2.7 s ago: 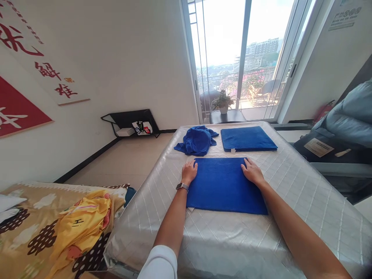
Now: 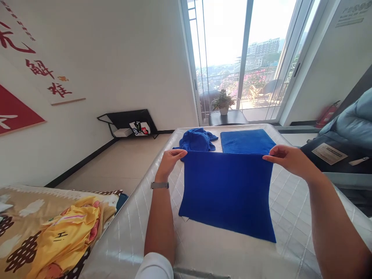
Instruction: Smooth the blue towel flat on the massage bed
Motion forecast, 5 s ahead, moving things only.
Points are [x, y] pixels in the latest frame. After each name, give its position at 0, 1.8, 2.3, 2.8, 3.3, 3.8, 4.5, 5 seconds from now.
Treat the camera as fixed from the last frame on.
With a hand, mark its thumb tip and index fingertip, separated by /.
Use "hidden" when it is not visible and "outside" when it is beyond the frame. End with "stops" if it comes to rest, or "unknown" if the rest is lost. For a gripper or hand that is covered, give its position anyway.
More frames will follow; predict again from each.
blue towel: [227, 192] [237, 164] [233, 165] [233, 176] [231, 201] stops
left hand: [187, 153]/[186, 152] [162, 139]/[154, 137] [173, 140]/[167, 138] [174, 144]/[171, 140] [199, 167]/[199, 165] [198, 165]/[200, 165] [197, 167]/[197, 164] [202, 210]/[197, 204]

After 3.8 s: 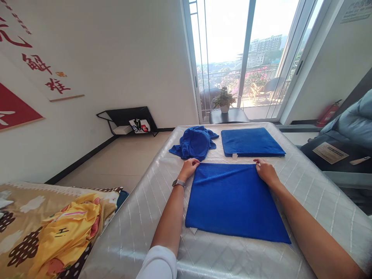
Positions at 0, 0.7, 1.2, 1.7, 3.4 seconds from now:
blue towel: [231, 198] [230, 196] [230, 196] [232, 198] [279, 268]
left hand: [199, 164]/[200, 163] [198, 166]/[198, 162] [203, 208]/[198, 202] [196, 232]/[198, 232] [155, 228]/[157, 214]
right hand: [258, 163]/[253, 161] [243, 202]/[240, 199] [289, 247]/[280, 242] [297, 245]/[295, 246] outside

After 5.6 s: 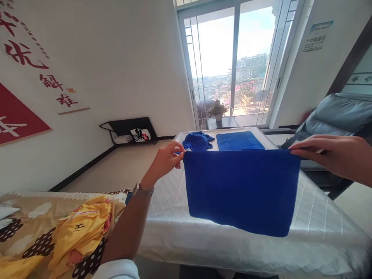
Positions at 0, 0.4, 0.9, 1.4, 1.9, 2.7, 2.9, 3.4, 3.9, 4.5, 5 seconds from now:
blue towel: [241, 190] [226, 148] [222, 176] [223, 179] [222, 181] stops
left hand: [185, 152]/[183, 152] [183, 148]/[181, 146] [195, 193]/[194, 192] [196, 187]/[193, 182] [205, 184]/[206, 182] [196, 180]/[193, 175] [200, 179]/[196, 175] [198, 171]/[196, 172] [198, 174]/[198, 175] [195, 173]/[195, 172] [196, 174]/[195, 175]

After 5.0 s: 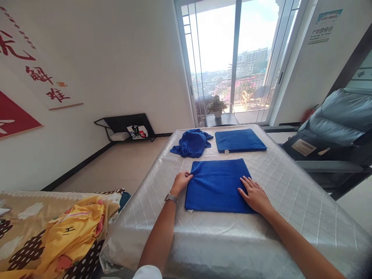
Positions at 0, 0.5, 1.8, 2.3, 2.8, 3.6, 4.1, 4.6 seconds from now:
left hand: [193, 176]/[191, 177] [189, 171]/[190, 173] [205, 170]/[203, 163] [241, 168]/[239, 162] [209, 166]/[204, 161] [202, 167]/[196, 162] [236, 166]/[231, 161] [218, 166]/[213, 161]
right hand: [239, 188]/[240, 178] [237, 174]/[238, 169] [236, 165]/[240, 159] stops

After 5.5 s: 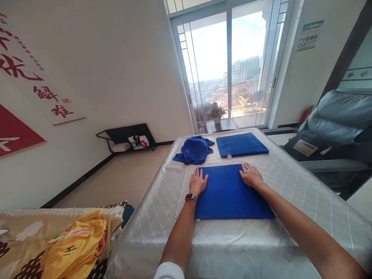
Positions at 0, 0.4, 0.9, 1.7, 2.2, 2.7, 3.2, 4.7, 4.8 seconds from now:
left hand: [208, 175]/[201, 170] [208, 175]/[201, 170] [236, 174]/[230, 168] [207, 187]/[198, 180] [206, 187]/[198, 181] [256, 204]/[250, 188] [211, 206]/[204, 192] [210, 205]/[198, 193] [222, 199]/[211, 186]
right hand: [241, 171]/[242, 164] [241, 179]/[244, 171] [243, 179]/[243, 171] [243, 178]/[244, 170] [250, 203]/[250, 190] [252, 204]/[249, 190] [249, 203]/[250, 190] [244, 185]/[246, 176] [244, 185]/[246, 176]

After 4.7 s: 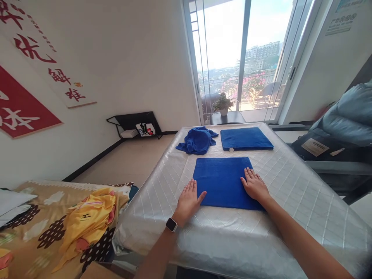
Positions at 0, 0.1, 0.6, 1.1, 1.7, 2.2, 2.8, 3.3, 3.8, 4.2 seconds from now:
left hand: [206, 192]/[197, 180] [219, 188]/[209, 176] [236, 177]/[231, 168] [207, 173]/[200, 166] [207, 173]/[200, 166] [215, 173]/[209, 166] [238, 164]/[232, 158] [209, 163]/[202, 158] stops
right hand: [242, 178]/[245, 169] [242, 178]/[245, 169] [243, 178]/[245, 169] [243, 178]/[245, 169] [239, 165]/[243, 158] stops

